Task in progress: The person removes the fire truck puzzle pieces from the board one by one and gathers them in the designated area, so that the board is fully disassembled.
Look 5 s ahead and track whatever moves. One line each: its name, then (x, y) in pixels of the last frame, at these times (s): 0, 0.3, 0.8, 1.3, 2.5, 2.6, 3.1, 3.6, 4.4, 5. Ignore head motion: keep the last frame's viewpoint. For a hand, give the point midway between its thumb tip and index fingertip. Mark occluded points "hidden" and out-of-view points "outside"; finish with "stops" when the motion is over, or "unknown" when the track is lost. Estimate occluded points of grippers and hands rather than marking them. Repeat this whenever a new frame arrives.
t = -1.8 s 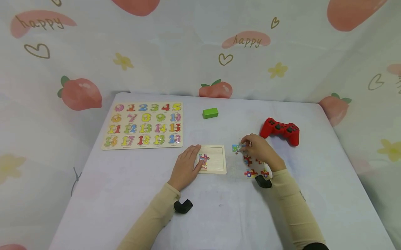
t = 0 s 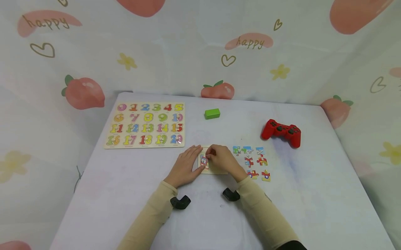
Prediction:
red, white and blue puzzle piece: (204, 160) (204, 160) (205, 159) (204, 159) (238, 160) stops
right hand: (205, 157) (205, 156) (206, 156) (207, 156) (240, 158) (240, 158) (240, 157) (242, 150) (205, 166) (205, 164)

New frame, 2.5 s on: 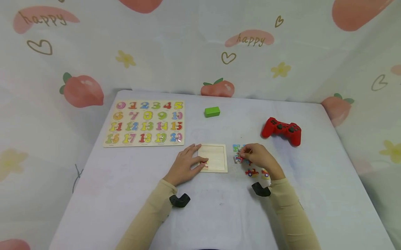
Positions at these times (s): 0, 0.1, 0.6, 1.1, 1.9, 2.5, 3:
red and yellow puzzle piece: (205, 165) (205, 165) (205, 165) (205, 165) (205, 163) (204, 164) (214, 159)
right hand: (240, 156) (240, 157) (240, 156) (242, 149) (205, 165) (205, 163) (213, 158)

